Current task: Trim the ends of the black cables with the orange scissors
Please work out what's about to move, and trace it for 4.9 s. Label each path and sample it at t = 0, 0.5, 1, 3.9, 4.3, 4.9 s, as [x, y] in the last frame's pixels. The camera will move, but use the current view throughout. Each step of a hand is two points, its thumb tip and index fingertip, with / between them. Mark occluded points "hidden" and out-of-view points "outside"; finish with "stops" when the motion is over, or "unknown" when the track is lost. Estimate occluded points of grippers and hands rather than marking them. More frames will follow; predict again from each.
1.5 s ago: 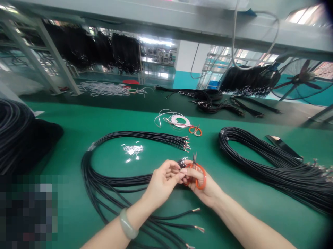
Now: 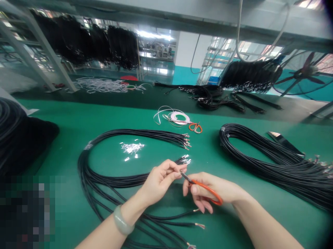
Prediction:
orange-handled scissors: [201, 188] [198, 186] [197, 186] outside [188, 171] [197, 164]
right hand: [190, 188]/[187, 196] [188, 184]/[185, 194] [186, 182]/[186, 193] outside [177, 170]/[180, 163] [187, 157]/[190, 155]

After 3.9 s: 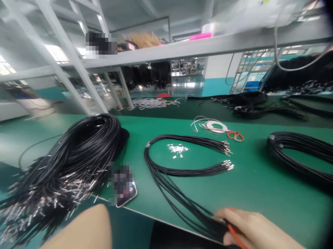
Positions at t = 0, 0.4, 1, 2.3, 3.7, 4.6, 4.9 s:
orange-handled scissors: [234, 234] [235, 165] [244, 161] [252, 170] [242, 182] [256, 173] [259, 173]
black cable: hidden hidden hidden [222, 167] [225, 168] [228, 173] [232, 175]
right hand: [230, 234]/[216, 226] [223, 163]/[224, 159] [232, 154]/[234, 154] [237, 162]/[233, 159] [227, 182]/[236, 184] [235, 173]/[241, 165] [239, 175]/[245, 165]

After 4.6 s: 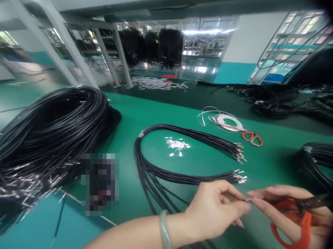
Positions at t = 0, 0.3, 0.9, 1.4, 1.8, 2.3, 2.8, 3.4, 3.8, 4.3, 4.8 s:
orange-handled scissors: [299, 218] [297, 212] [283, 209] [207, 146] [194, 144] [265, 192] [260, 205] [255, 212] [269, 200] [283, 218] [270, 219]
black cable: [245, 200] [251, 204] [244, 205] [226, 182] [228, 182] [230, 182] [231, 183] [229, 187] [233, 182] [233, 181] [234, 185]
left hand: [254, 207]/[246, 204] [262, 210]/[256, 210] [260, 214]/[252, 226] [229, 185]/[225, 185] [232, 180]/[231, 184] [236, 184]/[231, 186] [234, 186]/[235, 189] [231, 188]/[243, 189] [231, 184]/[241, 188] [229, 180]/[235, 183] [230, 185]/[237, 185]
right hand: [256, 204]/[269, 194] [260, 205]/[270, 191] [259, 205]/[256, 211] [197, 146]/[197, 142] [183, 140]/[188, 138] [241, 182]/[250, 178] [242, 191]/[254, 195] [238, 193]/[248, 200] [243, 186]/[256, 187] [267, 202]/[247, 206] [251, 212]/[240, 220]

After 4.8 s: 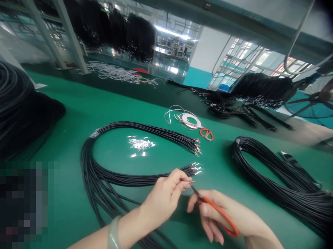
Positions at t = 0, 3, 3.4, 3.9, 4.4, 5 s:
orange-handled scissors: [212, 207] hidden [218, 183] [211, 203] [206, 211] [205, 210]
black cable: hidden [189, 195] [190, 185] [189, 181] [192, 186] [191, 187]
left hand: [185, 183]/[191, 182] [180, 204]/[182, 208] [194, 189]/[190, 191] [193, 184]/[192, 180] [196, 190]/[193, 188] [196, 190]/[193, 194]

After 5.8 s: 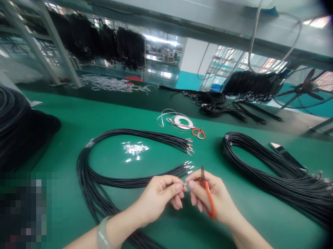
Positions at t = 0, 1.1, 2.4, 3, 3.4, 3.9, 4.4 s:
orange-handled scissors: [207, 192] [152, 157] [198, 183] stops
black cable: [183, 185] [157, 211] [164, 208] [179, 182] [180, 182] [178, 176] [177, 178]
left hand: [186, 184]/[185, 192] [175, 178]/[174, 177] [181, 184]/[177, 184] [178, 186]/[182, 185] [176, 184]/[183, 185] [174, 181]/[178, 182] [174, 178]/[178, 179]
right hand: [186, 185]/[187, 186] [144, 156]/[145, 156] [178, 180]/[180, 181] [179, 183]/[184, 185] [180, 178]/[183, 185] [182, 172]/[185, 179] [182, 173]/[182, 179]

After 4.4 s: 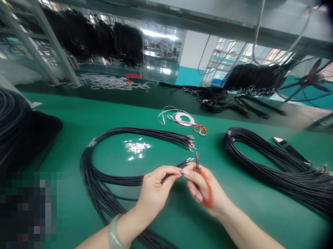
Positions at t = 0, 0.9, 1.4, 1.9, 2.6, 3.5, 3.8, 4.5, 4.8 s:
orange-handled scissors: [203, 180] [203, 191] [203, 190] [199, 187] [211, 182] [214, 178] [211, 181] [202, 198] [201, 202]
black cable: [180, 174] [131, 196] [131, 196] [157, 194] hidden hidden hidden hidden hidden
black cable: hidden hidden hidden hidden hidden [188, 174] [185, 175] [185, 178] [186, 184]
left hand: [177, 175]/[181, 175] [177, 175]/[183, 178] [177, 176]/[183, 180] [134, 151]/[140, 150] [172, 180]/[171, 180] [187, 180]/[190, 175] [187, 179]/[191, 178] [189, 180]/[189, 180] [190, 184]/[191, 188]
right hand: [184, 170]/[185, 176] [189, 193]/[190, 198] [190, 197]/[194, 199] [183, 181]/[180, 173] [195, 190]/[199, 195] [196, 166]/[196, 172] [194, 181]/[197, 178] [191, 193]/[190, 189] [188, 196]/[194, 197]

